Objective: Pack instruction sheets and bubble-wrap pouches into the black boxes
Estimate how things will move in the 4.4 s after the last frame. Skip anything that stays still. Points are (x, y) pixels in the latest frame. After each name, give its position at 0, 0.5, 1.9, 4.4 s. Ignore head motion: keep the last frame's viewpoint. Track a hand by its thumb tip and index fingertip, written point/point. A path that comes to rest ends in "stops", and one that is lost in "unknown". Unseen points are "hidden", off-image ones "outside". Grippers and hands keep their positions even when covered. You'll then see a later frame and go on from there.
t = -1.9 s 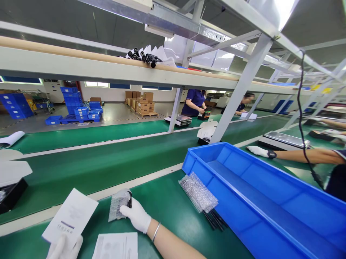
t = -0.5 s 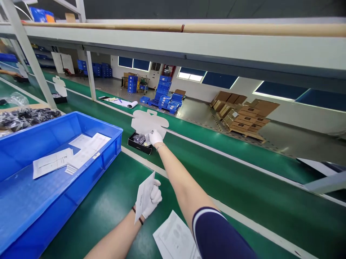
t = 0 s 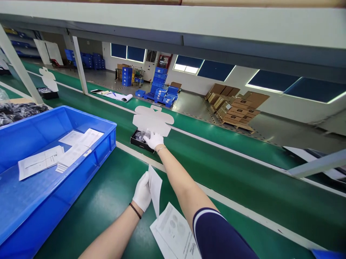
white instruction sheet: (155, 189) hidden (177, 137) outside
white instruction sheet: (175, 234) (175, 234) (175, 234) (154, 173)
bubble-wrap pouch: (146, 135) (152, 140) outside outside
right hand: (144, 136)/(151, 134) (150, 141)/(157, 138) (186, 141)/(185, 136) (203, 196)/(194, 187)

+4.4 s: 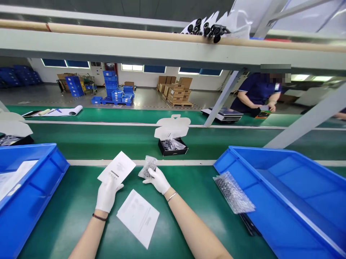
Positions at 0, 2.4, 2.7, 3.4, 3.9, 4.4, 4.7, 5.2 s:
white instruction sheet: (117, 170) hidden (119, 170) (120, 170) (111, 202) (124, 195) (123, 201) (122, 201)
bubble-wrap pouch: (148, 168) (157, 165) (153, 163) (142, 163) (99, 166) (71, 155) (74, 153) (81, 145)
right hand: (147, 167)/(144, 164) (142, 172)/(143, 163) (143, 172)/(142, 165) (147, 169)/(149, 168) (119, 163)/(118, 158) (87, 154)/(88, 151) (91, 148)/(91, 145) (98, 139)/(103, 138)

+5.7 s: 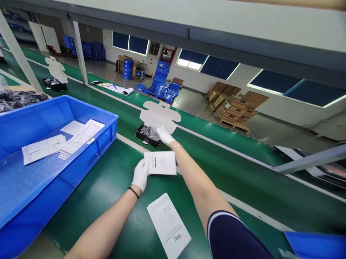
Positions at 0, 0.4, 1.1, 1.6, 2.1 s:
white instruction sheet: (161, 163) (164, 125) (172, 131) stops
white instruction sheet: (169, 225) (169, 225) (169, 225) (163, 224) (176, 205)
left hand: (151, 161)/(151, 161) (150, 162)/(147, 157) (151, 163)/(150, 160) (156, 172)/(157, 168) (168, 212)/(172, 188)
right hand: (157, 131)/(155, 129) (173, 129)/(170, 127) (168, 180)/(172, 172) (165, 229)/(175, 200) (175, 214)/(190, 190)

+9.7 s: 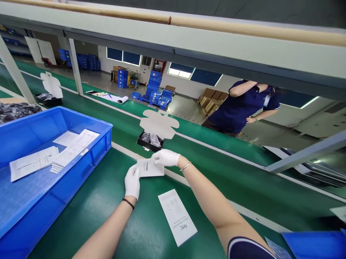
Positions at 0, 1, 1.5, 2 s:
white instruction sheet: (150, 168) (182, 143) stops
white instruction sheet: (177, 217) (179, 213) (195, 234) outside
left hand: (139, 170)/(138, 165) (153, 181)/(154, 176) (167, 216)/(169, 195) (171, 215)/(172, 210)
right hand: (154, 158)/(151, 156) (171, 226)/(181, 193) (173, 226)/(174, 210) (185, 219)/(183, 224)

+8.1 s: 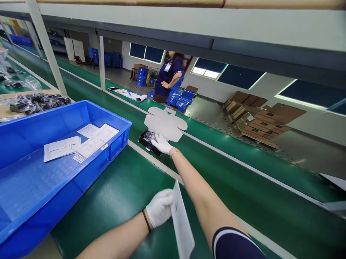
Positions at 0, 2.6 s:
white instruction sheet: (182, 222) (256, 185)
bubble-wrap pouch: (154, 138) (257, 208)
left hand: (174, 198)/(176, 201) (96, 159)/(106, 136)

